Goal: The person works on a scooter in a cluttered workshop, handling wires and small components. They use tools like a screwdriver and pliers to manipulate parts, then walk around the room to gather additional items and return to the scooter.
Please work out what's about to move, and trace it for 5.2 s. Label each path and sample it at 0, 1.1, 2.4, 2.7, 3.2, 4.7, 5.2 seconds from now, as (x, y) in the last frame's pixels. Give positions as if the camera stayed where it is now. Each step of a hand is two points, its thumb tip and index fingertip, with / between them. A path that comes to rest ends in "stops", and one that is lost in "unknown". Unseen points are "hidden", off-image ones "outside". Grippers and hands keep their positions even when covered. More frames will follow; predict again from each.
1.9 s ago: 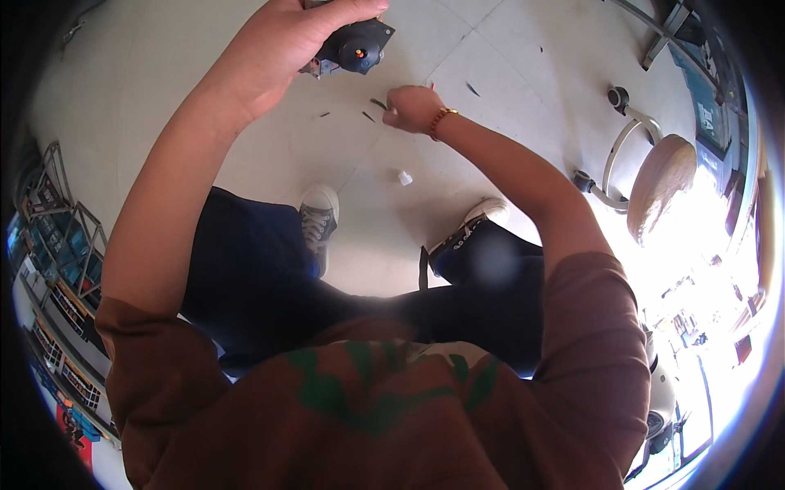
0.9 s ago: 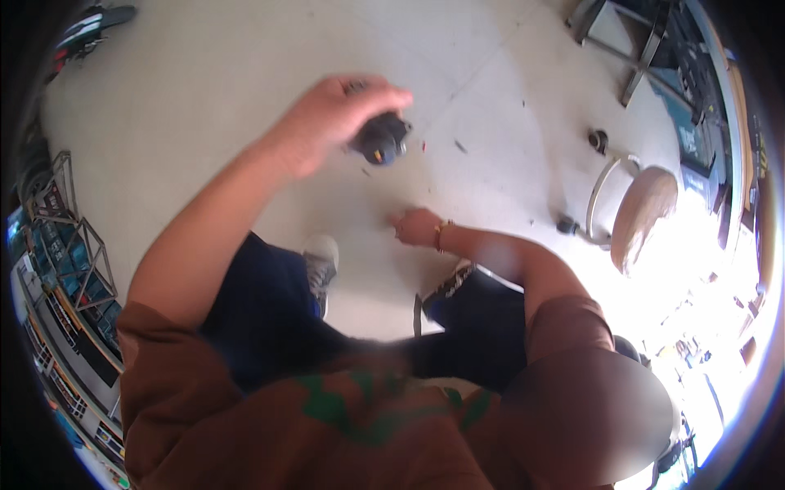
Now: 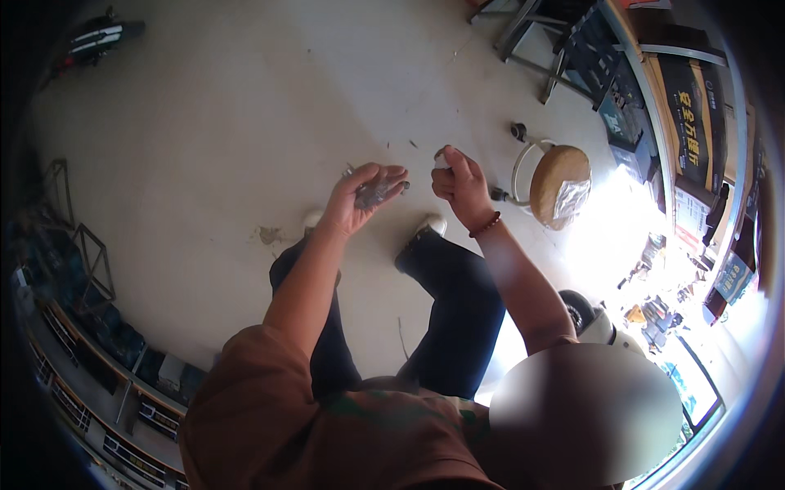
black and silver metal lock assembly: (378, 190) (358, 223) (41, 324) hidden hidden hidden hidden
left hand: (373, 169)/(385, 169) (361, 209)/(368, 212) unknown
right hand: (448, 149)/(442, 166) (400, 203)/(416, 205) unknown

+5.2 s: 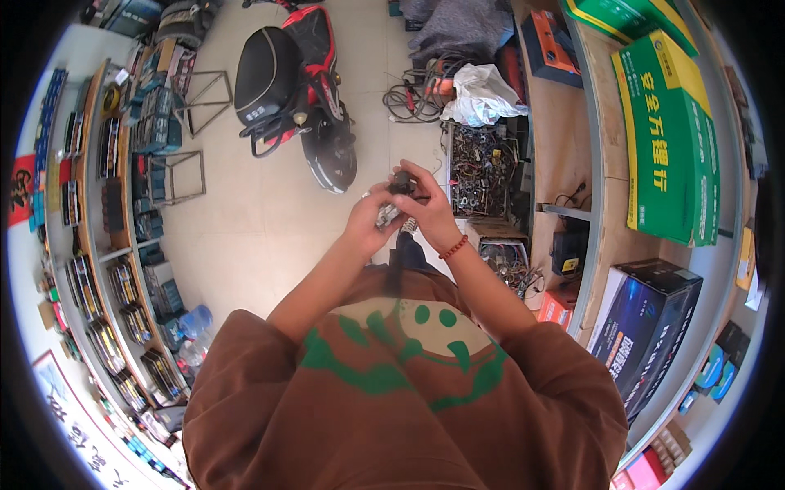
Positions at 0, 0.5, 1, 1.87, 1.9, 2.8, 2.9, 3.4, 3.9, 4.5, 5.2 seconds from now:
black and silver metal lock assembly: (394, 202) (339, 243) (264, 310) (181, 374) (181, 378) (214, 441) (221, 448) (256, 483) outside outside outside
small black plastic part: (404, 183) (339, 217) (279, 259) (179, 341) (178, 344) (211, 435) (218, 443) hidden hidden hidden hidden
left hand: (390, 195)/(393, 182) (329, 230)/(338, 211) (249, 299)/(258, 278) (178, 382)/(165, 355) (179, 386)/(165, 360) (213, 447)/(211, 443) (220, 453)/(218, 450) (257, 488)/(256, 487) outside outside outside
right hand: (396, 198)/(402, 165) (339, 211)/(333, 199) (281, 239)/(267, 247) (174, 342)/(177, 346) (173, 345)/(176, 349) (208, 436)/(216, 442) (216, 443)/(221, 449) (256, 481)/(259, 483) outside outside outside

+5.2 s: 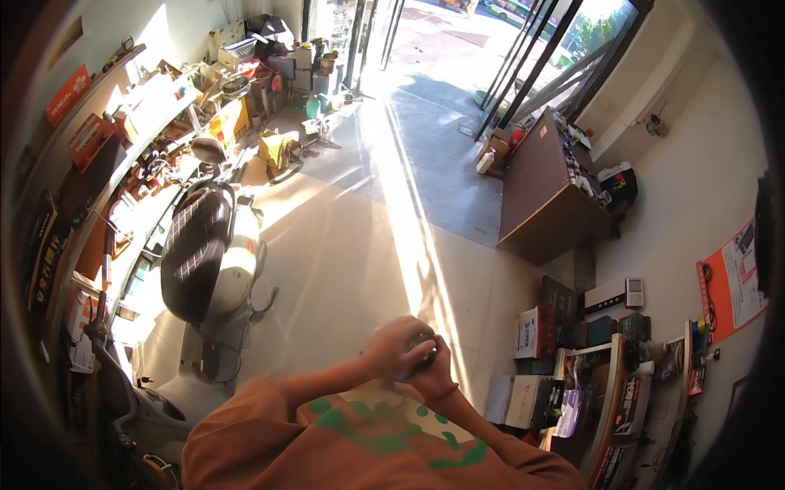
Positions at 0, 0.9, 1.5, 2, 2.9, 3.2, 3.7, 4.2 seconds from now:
black and silver metal lock assembly: (422, 350) (356, 104) (308, 59) (258, 69) hidden hidden hidden hidden
round parts container with blue label: hidden (179, 88) (179, 88) (179, 88) (179, 88) (180, 95) (196, 98) (198, 109)
left hand: (426, 342)/(428, 335) (347, 99)/(350, 102) (289, 61)/(294, 62) (240, 78)/(244, 76) (183, 104)/(188, 109) (182, 103)/(180, 117) (200, 116)/(200, 117) (207, 128)/(206, 129)
right hand: (424, 339)/(407, 337) (356, 94)/(350, 99) (313, 50)/(303, 58) (261, 60)/(254, 69) (219, 63)/(221, 79) (246, 94)/(247, 98) (233, 101)/(234, 103) (226, 109)/(228, 112)

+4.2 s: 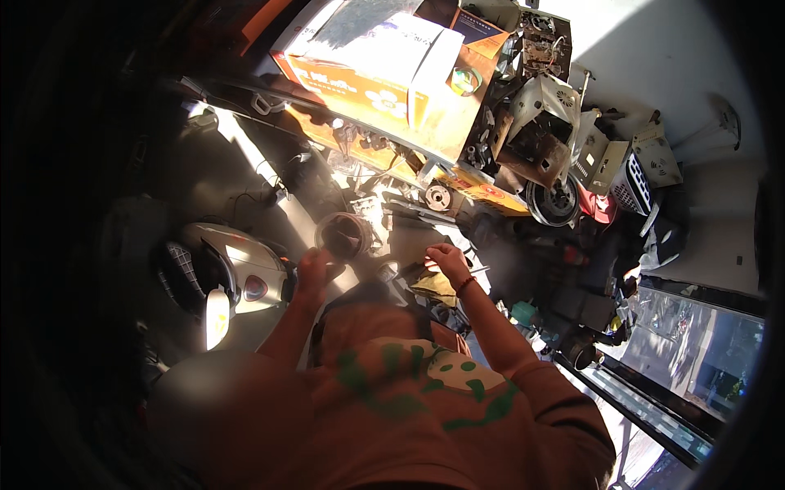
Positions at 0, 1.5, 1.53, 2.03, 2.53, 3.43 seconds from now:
round parts container with blue label: (343, 236) (267, 456) (264, 457) (228, 462) (190, 453) (149, 434)
left hand: (328, 256)/(326, 253) (280, 441)/(285, 438) (280, 444)/(285, 441) (248, 448)/(252, 448) (202, 446)/(207, 444) (174, 448)/(176, 446)
right hand: (429, 248)/(427, 248) (266, 429)/(263, 422) (264, 435)/(261, 427) (231, 447)/(225, 439) (191, 434)/(187, 433) (147, 420)/(147, 418)

